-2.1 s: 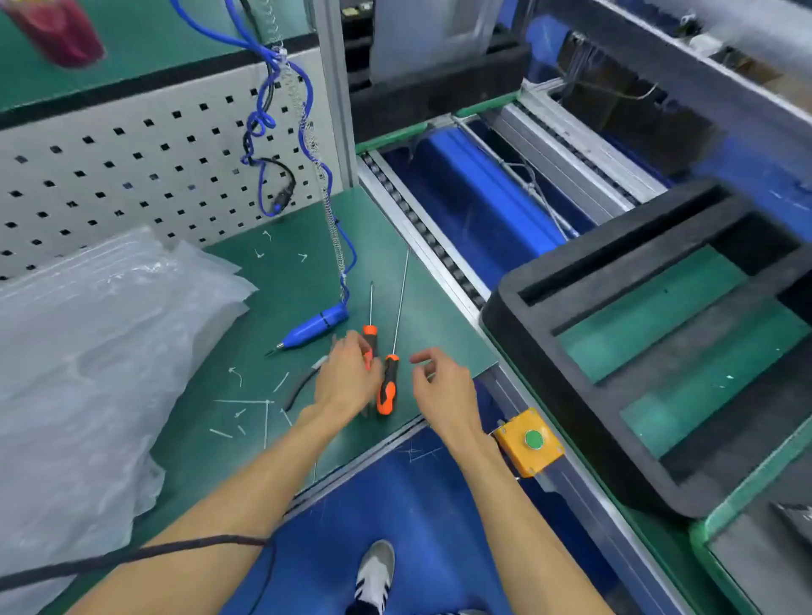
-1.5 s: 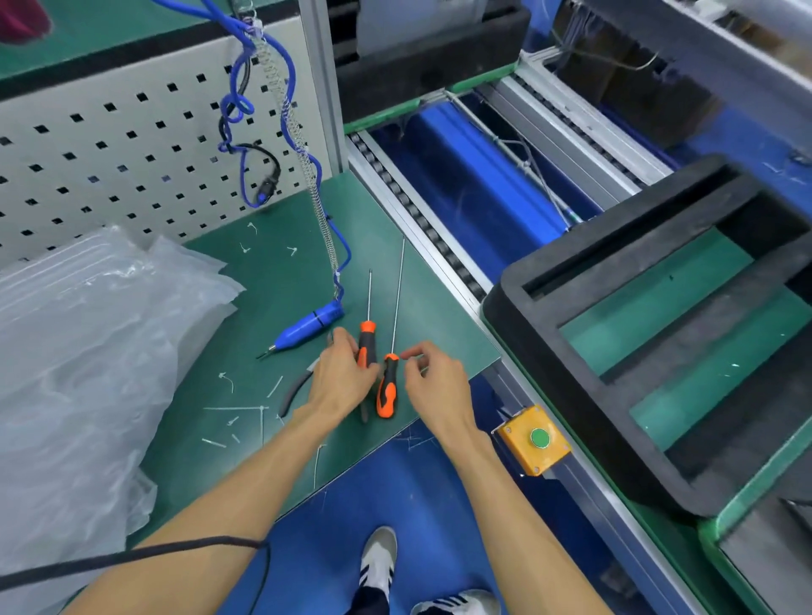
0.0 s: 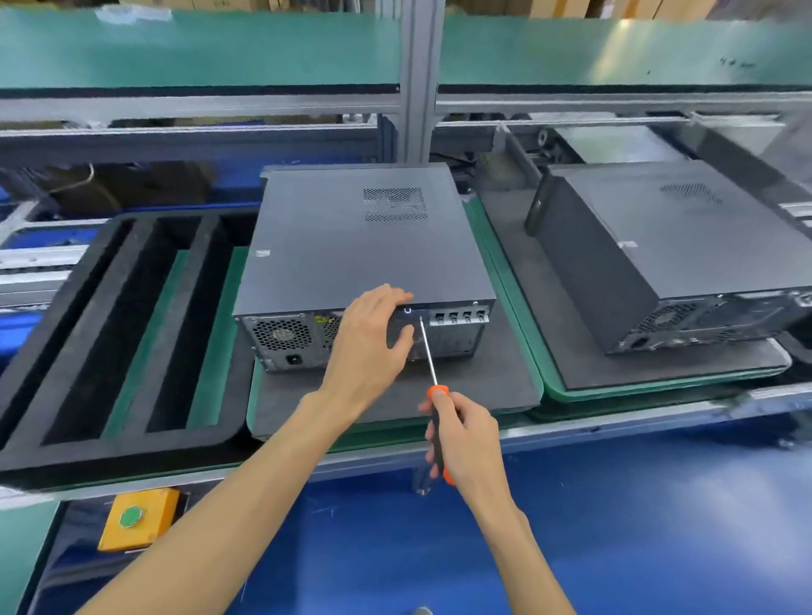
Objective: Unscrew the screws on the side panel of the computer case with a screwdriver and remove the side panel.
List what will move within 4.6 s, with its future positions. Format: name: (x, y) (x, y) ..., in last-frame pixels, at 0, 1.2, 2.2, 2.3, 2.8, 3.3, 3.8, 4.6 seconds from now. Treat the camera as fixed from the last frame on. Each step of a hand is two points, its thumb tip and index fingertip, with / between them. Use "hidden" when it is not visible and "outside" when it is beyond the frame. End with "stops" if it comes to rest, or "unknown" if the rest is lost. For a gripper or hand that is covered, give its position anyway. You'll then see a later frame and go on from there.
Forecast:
short orange and black screwdriver: (439, 398) (502, 382) stops
left hand: (408, 328)/(410, 298) (471, 315)/(476, 292) (456, 324)/(474, 294) (462, 320)/(473, 294) (464, 307)/(474, 293) (467, 307)/(474, 293) (470, 307)/(477, 294) (468, 304)/(475, 301)
right hand: (437, 390)/(419, 415) (498, 375)/(479, 397) (495, 376)/(481, 395) (481, 376)/(490, 385) (500, 376)/(483, 397) (501, 377)/(486, 397) (484, 374)/(482, 389) (486, 369)/(479, 392)

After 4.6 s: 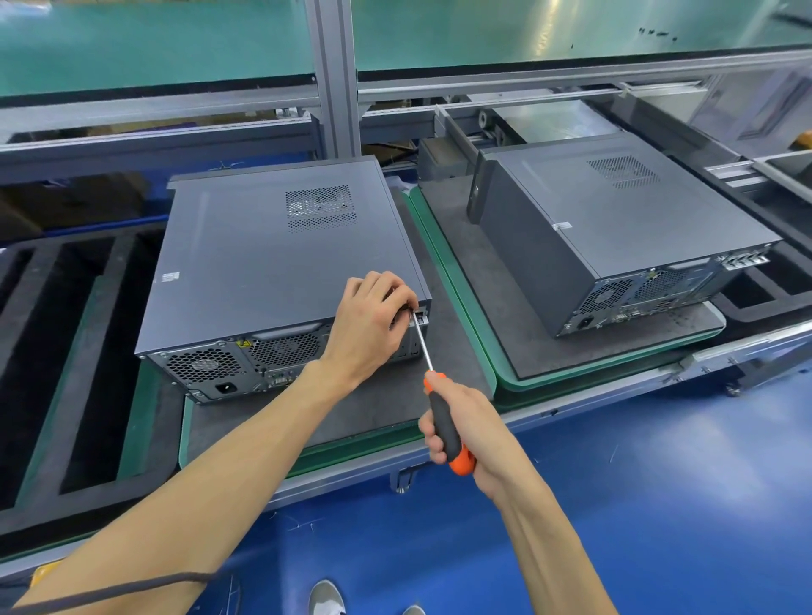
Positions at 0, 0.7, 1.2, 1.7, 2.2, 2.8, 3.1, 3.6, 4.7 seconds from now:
short orange and black screwdriver: (436, 388) (442, 385) (442, 386) (441, 381) (368, 373) (204, 438) (195, 441) (192, 436) (209, 430)
left hand: (402, 309)/(409, 305) (406, 309)/(409, 306) (404, 311)/(415, 307) (408, 310)/(406, 308) (293, 294)/(299, 290) (210, 345)/(219, 326) (219, 338)/(225, 333) (218, 345)/(223, 343) (236, 345)/(213, 344)
right hand: (424, 379)/(419, 403) (439, 377)/(419, 398) (440, 381)/(412, 402) (439, 379)/(412, 396) (366, 383)/(356, 388) (228, 444)/(221, 459) (228, 442)/(220, 460) (230, 425)/(214, 448) (225, 417)/(211, 443)

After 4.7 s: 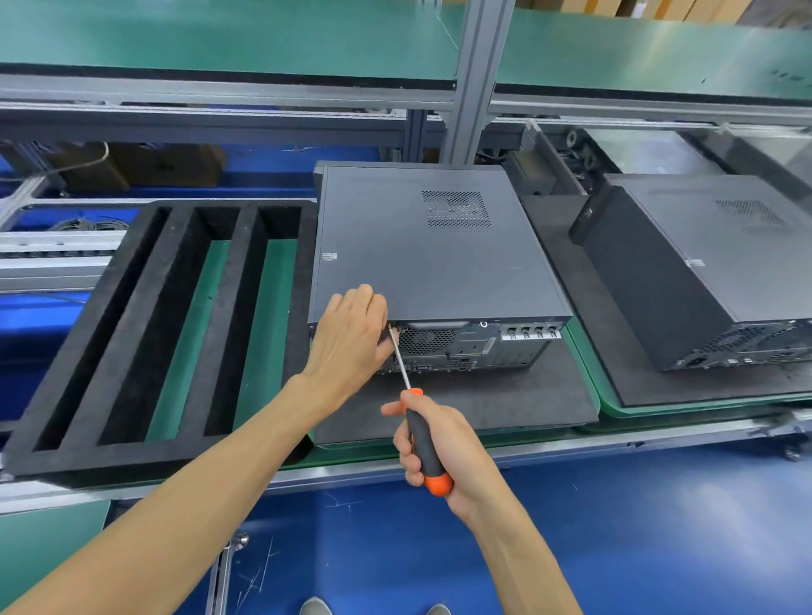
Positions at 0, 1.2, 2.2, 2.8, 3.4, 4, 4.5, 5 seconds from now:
short orange and black screwdriver: (416, 406) (304, 418) (287, 423) (257, 415) stops
left hand: (388, 328)/(374, 324) (259, 395)/(275, 398) (218, 389)/(232, 388) (206, 405)/(217, 401) (310, 354)/(330, 362) (403, 342)/(429, 340) (410, 341)/(429, 342) (414, 344)/(451, 351)
right hand: (399, 395)/(380, 416) (283, 422)/(292, 437) (270, 421)/(288, 429) (235, 417)/(254, 404) (435, 339)/(416, 340) (443, 315)/(435, 323) (446, 318)/(438, 328) (443, 314)/(440, 331)

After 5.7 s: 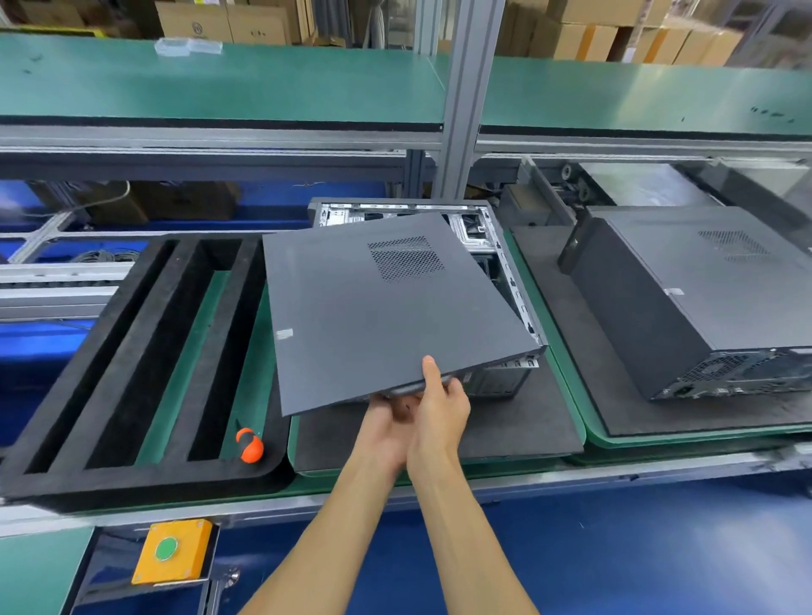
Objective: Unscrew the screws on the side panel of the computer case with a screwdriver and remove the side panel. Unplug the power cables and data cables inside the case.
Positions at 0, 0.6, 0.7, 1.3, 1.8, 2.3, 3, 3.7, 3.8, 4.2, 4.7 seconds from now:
dark gray vented side panel: (390, 304) (392, 293) (388, 280) (249, 239) (175, 259) (92, 260) (81, 276) (92, 289) stops
left hand: (404, 365)/(427, 361) (396, 375)/(414, 371) (380, 380)/(401, 373) (77, 322)/(100, 329) (81, 337)/(80, 344) (64, 356)/(67, 363) (13, 293)/(54, 298) outside/(9, 360) (13, 375)/(19, 360) (211, 327)/(214, 322) (320, 296)/(306, 298)
right hand: (421, 357)/(416, 374) (425, 343)/(426, 341) (419, 331)/(421, 330) (208, 290)/(212, 296) (106, 304)/(126, 287) (15, 342)/(13, 326) (31, 391)/(49, 368) (144, 347)/(128, 327) (167, 328)/(149, 309) (302, 269)/(279, 263) (518, 297)/(544, 288)

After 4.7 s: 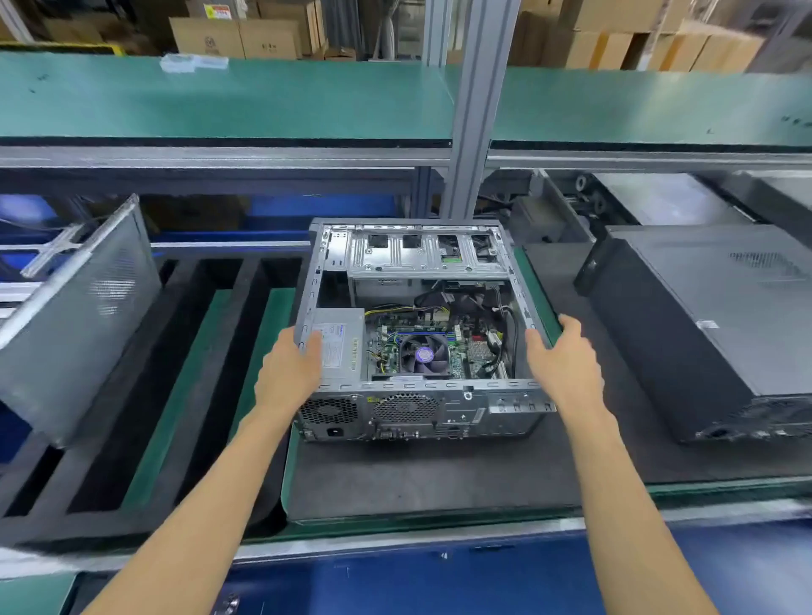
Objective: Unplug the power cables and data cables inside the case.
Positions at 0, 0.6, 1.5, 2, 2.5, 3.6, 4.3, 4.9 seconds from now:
gray desktop computer case: (416, 330) (408, 333) (396, 326) stops
bunch of black internal cables: (472, 320) (472, 320) (477, 335) (480, 334) (470, 317) (475, 327) (450, 309) (451, 317)
left hand: (317, 330)/(303, 330) (302, 322)/(292, 302) (482, 367)/(475, 355) (506, 355)/(489, 357) (464, 293)/(464, 307) (474, 311)/(463, 329) (405, 303)/(407, 305) (383, 354)/(376, 343)
right hand: (533, 332)/(562, 322) (525, 347)/(535, 353) (528, 311)/(525, 303) (527, 312)/(526, 303) (518, 292)/(508, 288) (515, 292)/(502, 311) (467, 316)/(477, 322) (493, 305)/(490, 300)

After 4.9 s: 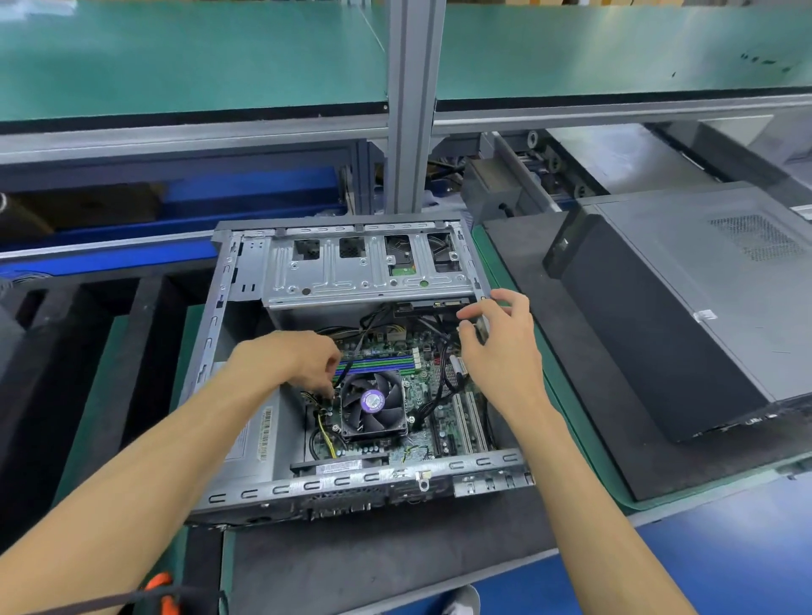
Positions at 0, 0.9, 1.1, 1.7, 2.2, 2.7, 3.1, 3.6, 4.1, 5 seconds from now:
bunch of black internal cables: (412, 332) (438, 349) (445, 346) (440, 340) (444, 336) (430, 341) (430, 341) (430, 341) (430, 341) (391, 358)
left hand: (333, 395)/(323, 381) (456, 405)/(429, 395) (436, 319)/(433, 348) (500, 408)/(491, 428) (462, 336)/(453, 358) (414, 447)/(401, 441) (421, 442)/(410, 442) (438, 444)/(414, 455) (399, 402)/(400, 408) (317, 436)/(314, 438)
right hand: (464, 324)/(459, 318) (505, 307)/(501, 297) (496, 318)/(497, 312) (496, 322)/(492, 319) (498, 322)/(494, 318) (498, 320)/(495, 316) (498, 322)/(493, 318) (498, 321)/(493, 318) (501, 306)/(503, 291) (385, 354)/(374, 358)

